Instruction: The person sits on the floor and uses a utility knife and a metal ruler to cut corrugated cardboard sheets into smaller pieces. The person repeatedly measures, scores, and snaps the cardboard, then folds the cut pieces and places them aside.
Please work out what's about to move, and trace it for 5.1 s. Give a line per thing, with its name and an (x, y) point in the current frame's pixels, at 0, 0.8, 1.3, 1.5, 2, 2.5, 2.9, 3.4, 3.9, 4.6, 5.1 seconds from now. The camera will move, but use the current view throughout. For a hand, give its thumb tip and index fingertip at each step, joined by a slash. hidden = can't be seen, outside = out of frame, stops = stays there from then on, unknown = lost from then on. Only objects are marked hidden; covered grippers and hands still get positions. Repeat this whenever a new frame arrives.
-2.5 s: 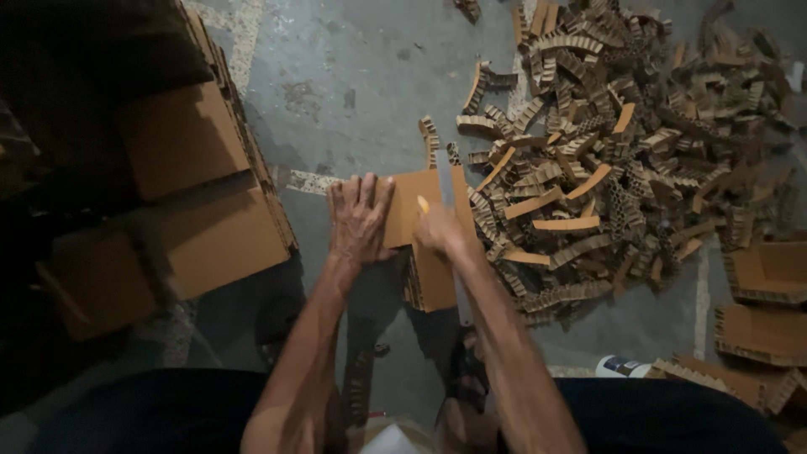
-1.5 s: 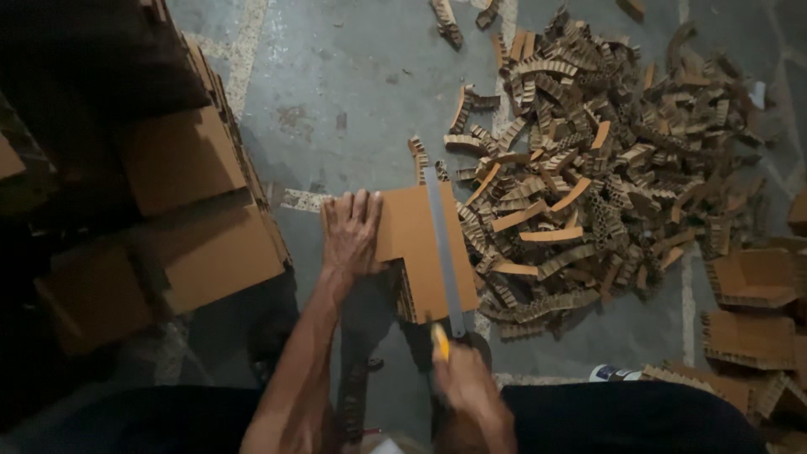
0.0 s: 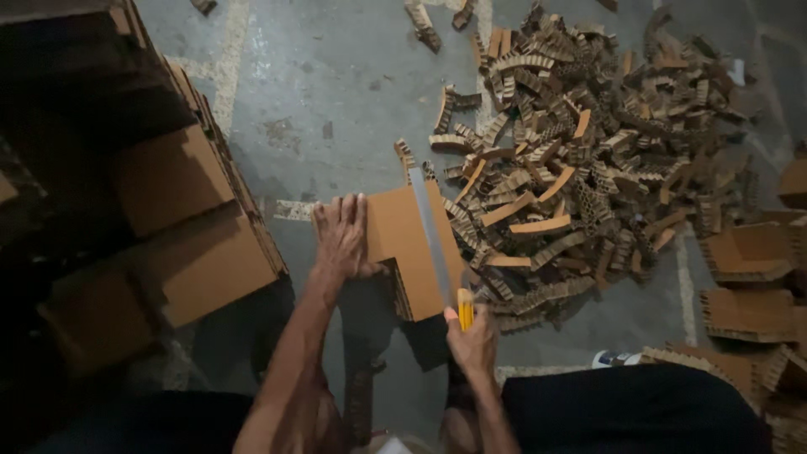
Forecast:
yellow utility knife: (465, 309) (460, 299) (421, 226) (423, 225) (417, 216) (423, 252) (452, 282) (439, 270) (434, 273) stops
metal ruler: (432, 242) (427, 227) (423, 197) (423, 194) (424, 195) (431, 211) (427, 219) (422, 228) (414, 226) stops
L-shaped honeycomb cardboard piece: (406, 233) (391, 242) (390, 240) (389, 240) (389, 241) stops
left hand: (376, 270)/(358, 199) (400, 355)/(378, 267) (388, 324)/(388, 264) (387, 318)/(389, 262) (405, 331)/(389, 263) (414, 339)/(391, 260) (424, 304)/(388, 254) (411, 269)/(395, 196) stops
right hand: (453, 309)/(471, 310) (445, 295)/(461, 287) (411, 228)/(411, 231) (419, 229)/(423, 240) (416, 227)/(422, 234) (417, 261)/(424, 268) (443, 286)/(456, 282) (426, 272)/(434, 263) (423, 274)/(431, 262) stops

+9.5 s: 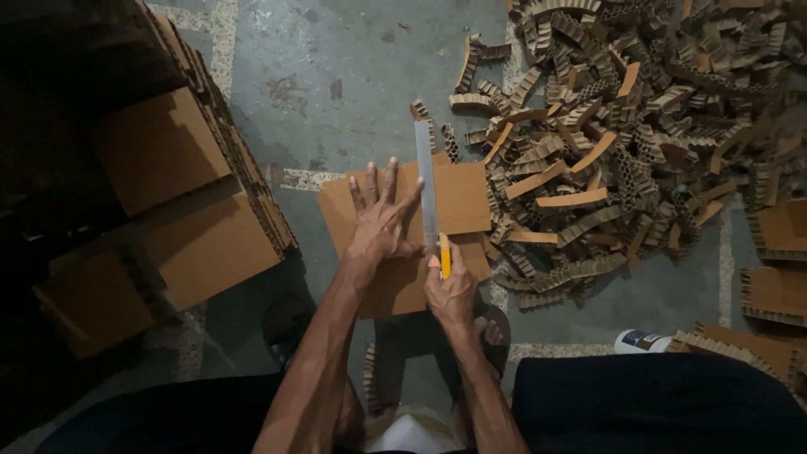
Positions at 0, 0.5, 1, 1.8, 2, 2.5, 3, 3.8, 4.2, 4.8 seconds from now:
yellow utility knife: (445, 256) (446, 256) (444, 253) (441, 191) (441, 184) (451, 262) (476, 252) (445, 193) (442, 193) (450, 228)
metal ruler: (427, 202) (428, 200) (427, 199) (427, 209) (429, 207) (429, 207) (451, 192) (453, 161) (453, 163) (460, 176)
left hand: (426, 256)/(421, 179) (424, 257)/(420, 178) (421, 257)/(418, 174) (425, 232)/(422, 172) (418, 237)/(423, 175) (420, 248)/(419, 176) (430, 250)/(422, 190) (412, 329)/(414, 223) (412, 331)/(414, 223) (424, 326)/(414, 220)
right hand: (433, 256)/(444, 240) (435, 255)/(444, 240) (435, 253)/(442, 237) (435, 204)/(444, 204) (436, 200)/(443, 205) (444, 270)/(454, 273) (455, 262)/(473, 243) (441, 201)/(446, 183) (438, 202)/(443, 190) (452, 240)/(458, 236)

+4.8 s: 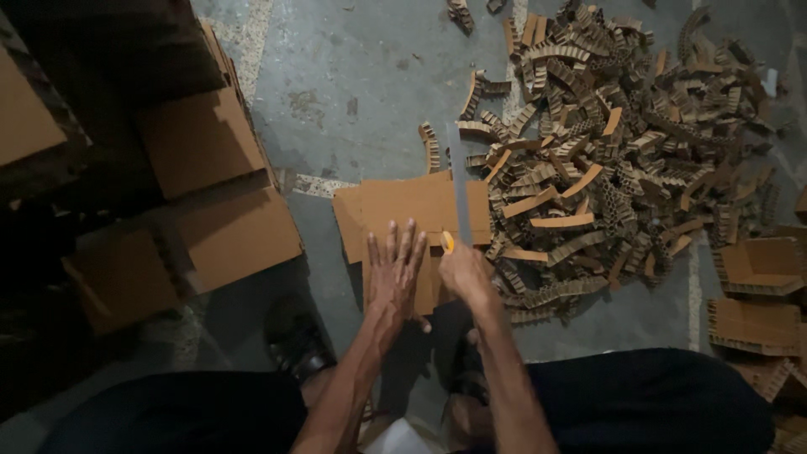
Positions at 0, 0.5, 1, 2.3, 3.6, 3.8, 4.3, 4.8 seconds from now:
yellow utility knife: (449, 243) (454, 272) (434, 204) (491, 285) (500, 282) stops
metal ruler: (462, 195) (463, 200) (459, 186) (469, 210) (492, 209) stops
L-shaped honeycomb cardboard piece: (410, 224) (411, 222) (409, 222) (407, 230) (421, 279) (422, 279) (440, 310) (447, 370)
left hand: (424, 332)/(420, 231) (424, 330)/(422, 231) (423, 333)/(419, 236) (373, 278)/(364, 274) (395, 288)/(394, 281) (406, 301)/(397, 285) (424, 319)/(428, 304) (426, 372)/(410, 309)
right hand: (451, 254)/(456, 252) (457, 280)/(463, 288) (433, 213)/(437, 212) (467, 284)/(480, 279) (521, 270)/(496, 255) (522, 268)/(518, 252) (520, 280)/(470, 293) (444, 359)/(449, 315)

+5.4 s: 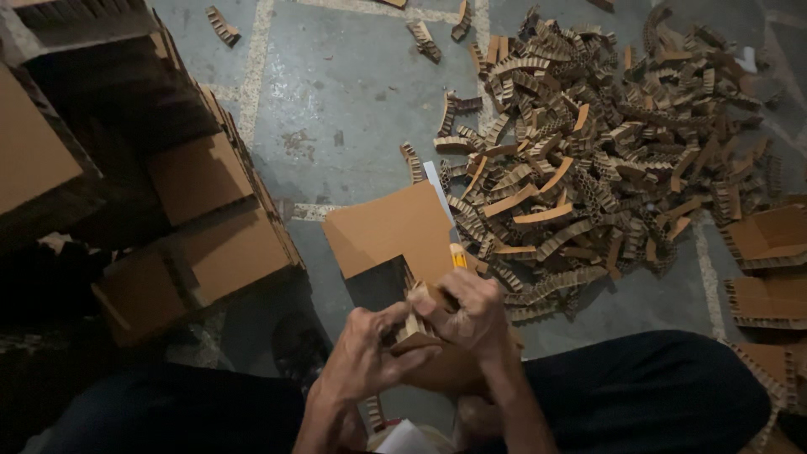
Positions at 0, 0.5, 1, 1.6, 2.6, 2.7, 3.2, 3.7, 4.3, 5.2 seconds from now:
L-shaped honeycomb cardboard piece: (439, 347) (439, 333) (427, 350) (421, 346) (413, 340) (414, 337) (438, 365) (439, 346) (404, 327) (411, 353)
long honeycomb cardboard strip: hidden (447, 258) (424, 284) (451, 260) (751, 182) (736, 169) hidden hidden hidden hidden
left hand: (433, 348)/(427, 317) (438, 351)/(435, 319) (386, 346)/(387, 310) (398, 346)/(394, 311) (354, 331)/(348, 303) (352, 328)/(346, 301) (351, 319)/(361, 300) (391, 320)/(388, 295) (389, 309)/(381, 278) (397, 316)/(396, 328)
right hand: (415, 289)/(437, 287) (463, 247)/(468, 237) (466, 333)/(481, 301) (455, 293)/(474, 313) (711, 227)/(666, 225) (663, 210)/(650, 192) (631, 329)/(548, 343) (552, 274)/(605, 206) (460, 299)/(453, 258) (410, 330)/(419, 292)

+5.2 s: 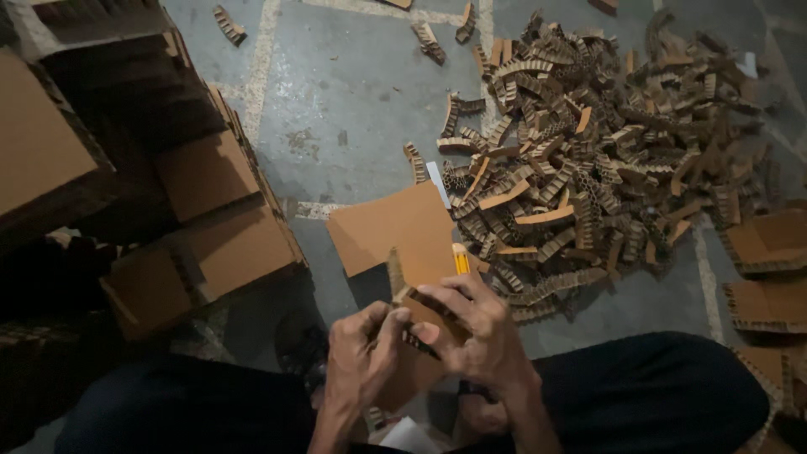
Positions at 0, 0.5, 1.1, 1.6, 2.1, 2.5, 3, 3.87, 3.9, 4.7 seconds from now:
yellow utility knife: (462, 260) (462, 260) (462, 260) (462, 260) (462, 260) (462, 260) (462, 259) (458, 253) (449, 248) (400, 210)
L-shaped honeycomb cardboard piece: (416, 347) (428, 347) (415, 296) (364, 277) (271, 270) (234, 237) stops
left hand: (403, 311)/(402, 323) (431, 359)/(429, 336) (400, 336)/(379, 268) (301, 342)/(286, 270) (295, 329)/(267, 323) (256, 294)/(229, 306) (378, 281)/(349, 263) (372, 258)/(370, 191) (373, 256)/(370, 190) (376, 263)/(370, 190)
right hand: (416, 324)/(425, 287) (418, 330)/(412, 323) (559, 249)/(549, 246) (431, 302)/(422, 292) (309, 191)/(302, 144) (273, 173)/(293, 134) (447, 265)/(472, 247) (443, 258)/(454, 250) (438, 254)/(445, 250) (399, 216)/(411, 211)

